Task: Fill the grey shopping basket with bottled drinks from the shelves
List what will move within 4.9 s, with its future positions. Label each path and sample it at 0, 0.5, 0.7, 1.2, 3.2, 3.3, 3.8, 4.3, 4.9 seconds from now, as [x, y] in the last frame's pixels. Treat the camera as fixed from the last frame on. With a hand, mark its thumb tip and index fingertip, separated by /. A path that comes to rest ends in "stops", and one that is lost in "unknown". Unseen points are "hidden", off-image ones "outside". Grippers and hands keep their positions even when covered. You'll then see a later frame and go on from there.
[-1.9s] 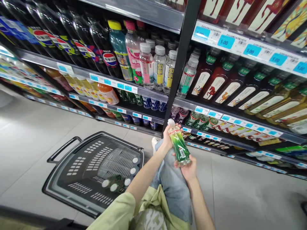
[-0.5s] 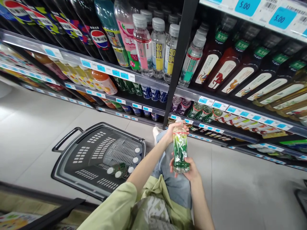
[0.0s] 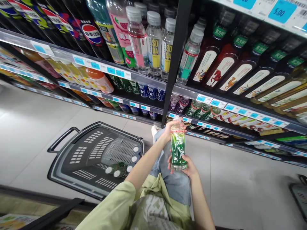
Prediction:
green-label drink bottle: [178, 146] [178, 147] [177, 148] [158, 159] [125, 162] [125, 162] [124, 162] [120, 163] [120, 163]
left hand: [180, 121]/[181, 120] [179, 121]/[181, 120] [178, 123]/[180, 121] [150, 136]/[148, 136] [122, 165]/[120, 163] [121, 164]/[119, 163] [121, 165]/[119, 162] [119, 138]/[119, 134] [155, 94]/[154, 90]
right hand: [181, 156]/[171, 152] [181, 156]/[170, 151] [180, 159]/[170, 153] [166, 177]/[165, 157] [167, 155]/[164, 154] [166, 155]/[163, 154] [165, 155]/[163, 154] [167, 157]/[164, 156] [172, 159]/[167, 156]

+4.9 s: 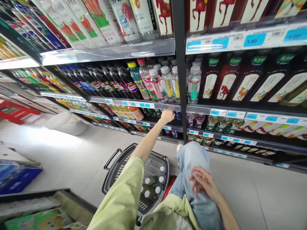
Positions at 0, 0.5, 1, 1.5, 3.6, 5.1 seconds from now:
blue-label drink bottle: [178, 116] [178, 116] [175, 116] [167, 128] [193, 155] [189, 152]
left hand: [173, 114]/[172, 111] [177, 110]/[177, 109] [179, 112]/[178, 110] [172, 122]/[170, 121] [191, 141]/[204, 151] [192, 141]/[192, 134]
right hand: [194, 174]/[191, 172] [195, 174]/[191, 171] [194, 173]/[192, 171] [191, 174]/[190, 169] [199, 150]/[189, 155] [192, 156]/[189, 152]

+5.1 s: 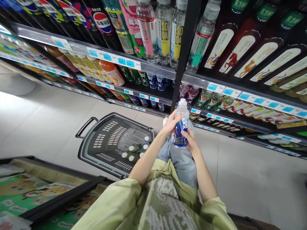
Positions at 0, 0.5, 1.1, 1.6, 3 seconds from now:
blue-label drink bottle: [181, 125] [187, 124] [192, 125] [181, 123] [148, 141]
left hand: [183, 115]/[183, 108] [186, 116]/[184, 109] [189, 123]/[187, 118] [183, 120]/[179, 113] [145, 138]/[139, 136]
right hand: [181, 130]/[176, 126] [192, 125]/[180, 128] [197, 125]/[188, 125] [182, 126]/[180, 121] [165, 144]/[164, 140]

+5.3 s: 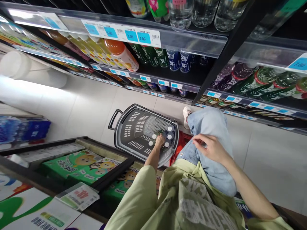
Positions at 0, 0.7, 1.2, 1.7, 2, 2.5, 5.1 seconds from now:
blue-label drink bottle: [185, 62] [185, 62] [185, 62] [185, 62] [186, 64] [191, 80] [236, 136]
left hand: [165, 137]/[163, 134] [162, 138]/[161, 135] [166, 98]/[167, 96] unknown
right hand: [195, 141]/[192, 142] [188, 137]/[186, 138] [186, 136]/[185, 136] [196, 135]/[192, 134] [197, 134]/[192, 134] [205, 133]/[204, 122] unknown

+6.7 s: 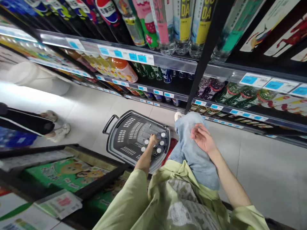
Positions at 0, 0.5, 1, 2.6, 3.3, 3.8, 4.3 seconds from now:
blue-label drink bottle: [167, 75] [167, 75] [167, 75] hidden [168, 89] [188, 120] [198, 121]
right hand: [197, 130]/[196, 126] [199, 126]/[196, 123] [203, 121]/[199, 121] [204, 126]/[203, 123] [200, 128]/[199, 122] [184, 141]/[194, 125] [213, 137]/[198, 136]

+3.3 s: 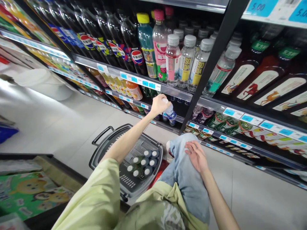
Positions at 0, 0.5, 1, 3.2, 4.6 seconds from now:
blue-label drink bottle: [169, 111] [184, 138] [191, 139] [189, 145] [142, 145]
left hand: [169, 104]/[167, 103] [185, 123]/[181, 121] [188, 117]/[182, 122] [177, 150]/[179, 142] [142, 148]/[139, 144]
right hand: [192, 147]/[192, 143] [177, 160]/[188, 145] [204, 157]/[191, 156] [203, 151]/[196, 149] [189, 150]/[188, 151]

